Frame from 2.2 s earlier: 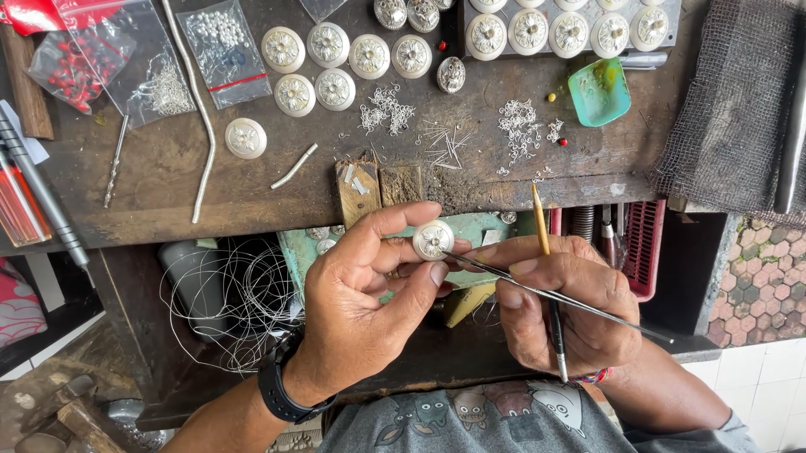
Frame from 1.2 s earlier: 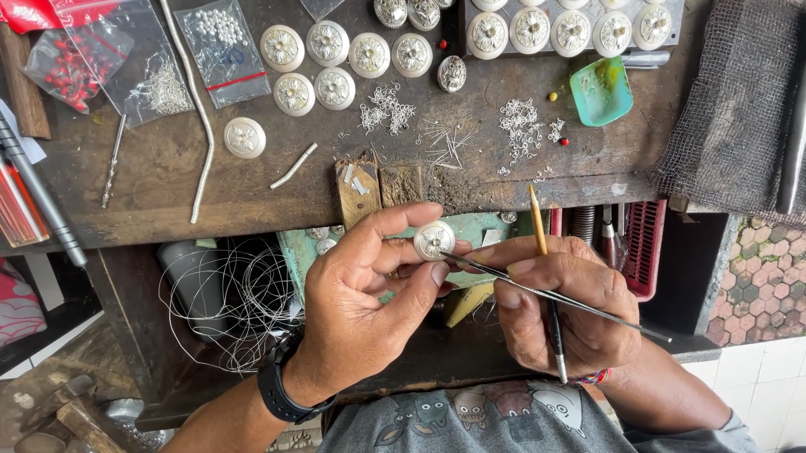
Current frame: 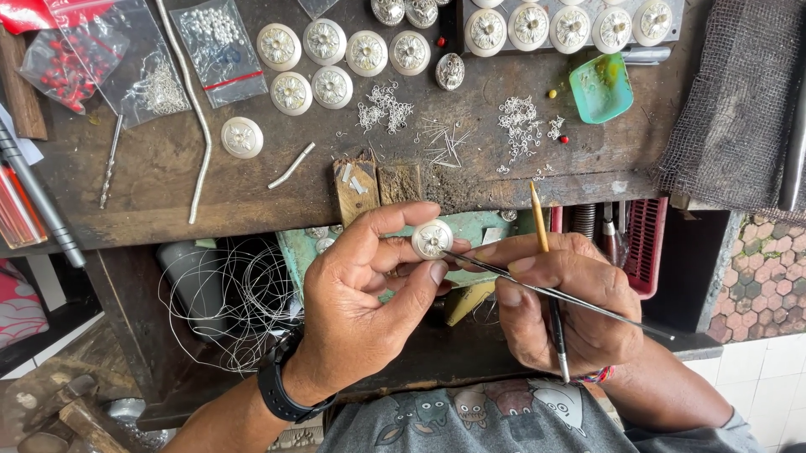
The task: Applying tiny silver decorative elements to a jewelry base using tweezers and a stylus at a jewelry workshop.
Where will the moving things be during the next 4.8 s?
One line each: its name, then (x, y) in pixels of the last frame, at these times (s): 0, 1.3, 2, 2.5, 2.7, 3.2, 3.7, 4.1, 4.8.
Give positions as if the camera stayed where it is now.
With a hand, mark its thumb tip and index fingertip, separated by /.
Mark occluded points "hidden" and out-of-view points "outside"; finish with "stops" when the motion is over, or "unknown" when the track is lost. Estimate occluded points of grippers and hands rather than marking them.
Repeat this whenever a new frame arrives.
dark metal tweezers: (554, 294) (538, 316) (539, 318) (539, 319) (549, 312) (550, 298) (549, 299) (579, 300) (564, 287)
thin yellow and black brush stylus: (549, 281) (537, 295) (536, 295) (537, 294) (546, 290) (545, 283) (544, 284) (575, 286) (569, 278)
right hand: (510, 286)/(509, 288) (498, 310)/(508, 291) (497, 311)/(506, 290) (498, 313)/(506, 290) (506, 299)/(524, 285) (505, 291)/(513, 281) (504, 294)/(514, 281) (535, 300)/(550, 278) (537, 286)/(548, 263)

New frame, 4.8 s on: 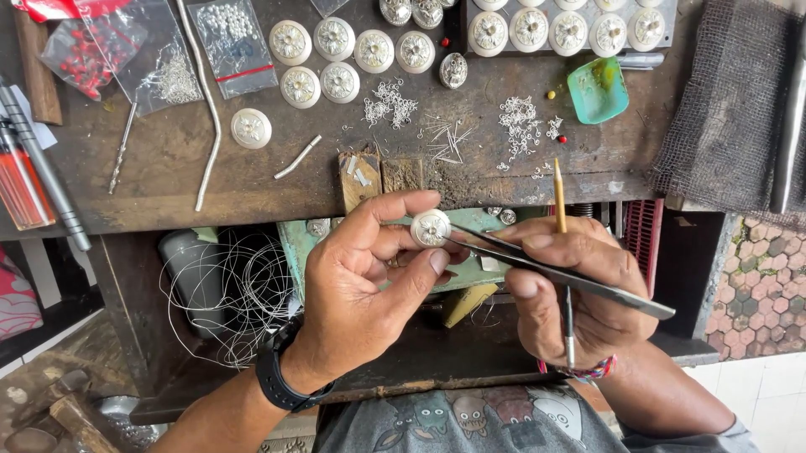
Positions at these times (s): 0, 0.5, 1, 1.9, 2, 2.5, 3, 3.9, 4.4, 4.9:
round domed silver jewelry base: (431, 228) (429, 225) (428, 228) (428, 231) (428, 231) (428, 231) (429, 226) (428, 226) (430, 236) (437, 247)
dark metal tweezers: (559, 273) (565, 270) (534, 294) (530, 291) (530, 291) (529, 287) (544, 276) (540, 282) (624, 242) outside
thin yellow and black brush stylus: (564, 264) (567, 260) (536, 275) (531, 274) (531, 274) (532, 275) (547, 265) (543, 270) (634, 244) (790, 270)
left hand: (443, 256)/(435, 202) (442, 255)/(435, 197) (436, 252)/(432, 202) (436, 253)/(433, 208) (435, 253)/(434, 208) (435, 252)/(435, 212) (439, 252)/(434, 201) (439, 252)/(434, 200) (442, 264)/(442, 210) (440, 274)/(445, 224)
right hand: (532, 272)/(544, 251) (533, 270)/(550, 249) (500, 295)/(506, 261) (491, 292)/(502, 255) (490, 292)/(502, 256) (490, 288)/(502, 257) (505, 279)/(519, 248) (503, 287)/(515, 252) (594, 243)/(625, 220) (776, 257)/(802, 222)

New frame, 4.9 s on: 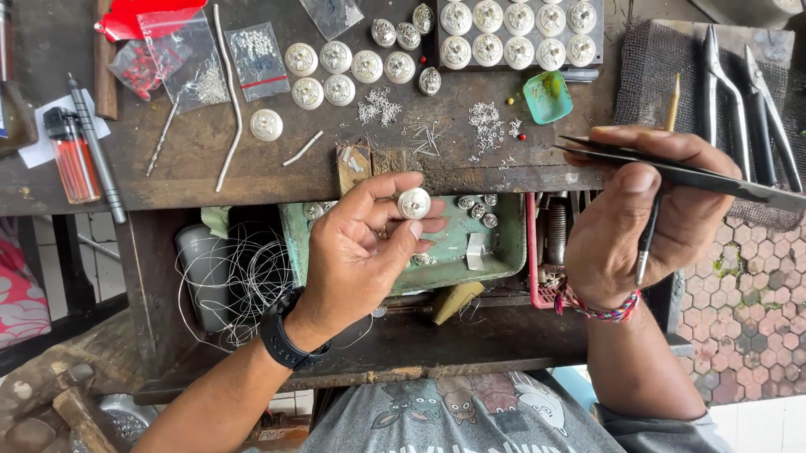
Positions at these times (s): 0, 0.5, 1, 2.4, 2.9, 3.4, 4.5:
round domed silver jewelry base: (413, 203) (430, 201) (428, 195) (404, 220) (404, 219) (414, 209) (415, 209)
dark metal tweezers: (683, 172) (755, 111) (678, 90) (684, 109) stops
thin yellow and black brush stylus: (657, 182) outside (758, 90) (630, 103) (636, 101) (629, 104) (638, 103)
left hand: (416, 225)/(419, 183) (442, 229)/(435, 181) (442, 215)/(427, 173) (415, 238)/(399, 203) (415, 237)/(398, 203) (427, 226)/(411, 194) (428, 226)/(414, 193)
right hand: (643, 171)/(663, 150) (802, 99)/outside (736, 68)/(769, 23) (607, 78)/(611, 75) (609, 80)/(618, 73) (606, 83)/(611, 76) (605, 85)/(621, 73)

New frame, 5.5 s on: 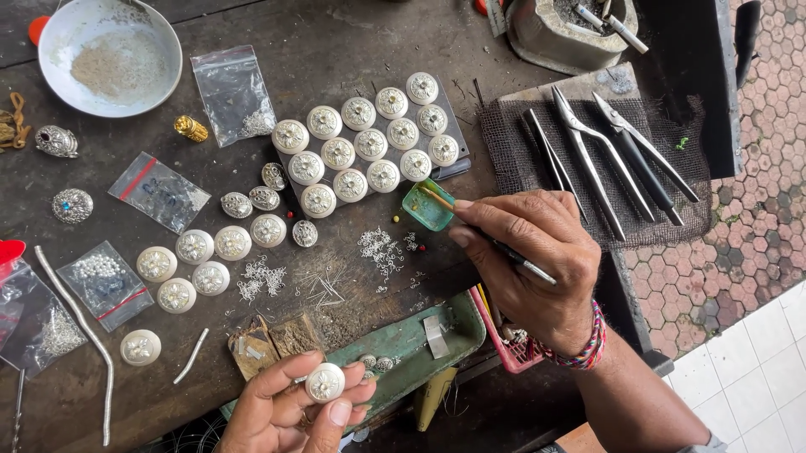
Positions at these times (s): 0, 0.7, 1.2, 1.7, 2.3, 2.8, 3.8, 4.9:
round domed silver jewelry base: (325, 383) (296, 402) (285, 402) (290, 399) (290, 402) (291, 402) (289, 404) (317, 386)
dark metal tweezers: (554, 164) (554, 164) (554, 164) (554, 164) (554, 164) (554, 164) (554, 164) (578, 140)
thin yellow and black brush stylus: (487, 234) (453, 429) outside outside outside outside outside (591, 198)
left hand: (343, 401)/(318, 360) (316, 426)/(294, 380) (297, 427)/(283, 373) (302, 423)/(285, 371) (303, 427)/(285, 374) (303, 429)/(288, 372) (301, 430)/(287, 374) (332, 407)/(310, 363)
right hand: (451, 228)/(458, 212) (425, 420)/(422, 401) (353, 452)/(348, 433) (343, 448)/(344, 430) outside/(337, 441) outside/(342, 443) outside (571, 190)/(579, 165)

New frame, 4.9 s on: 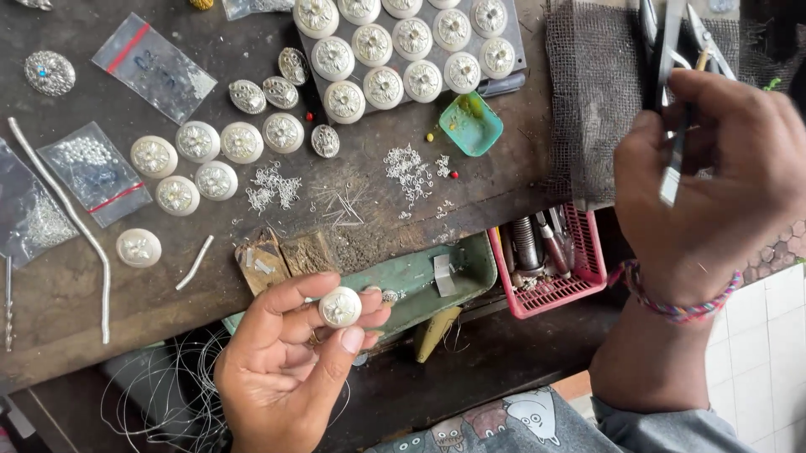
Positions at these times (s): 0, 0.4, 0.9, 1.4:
dark metal tweezers: (667, 63) (552, 196) (515, 195) (510, 198)
thin yellow and black brush stylus: (683, 130) (551, 200) (514, 195) (508, 195)
right hand: (659, 118)/(679, 86) (505, 189)/(526, 180) (480, 191)/(481, 177) (478, 191)/(475, 181)

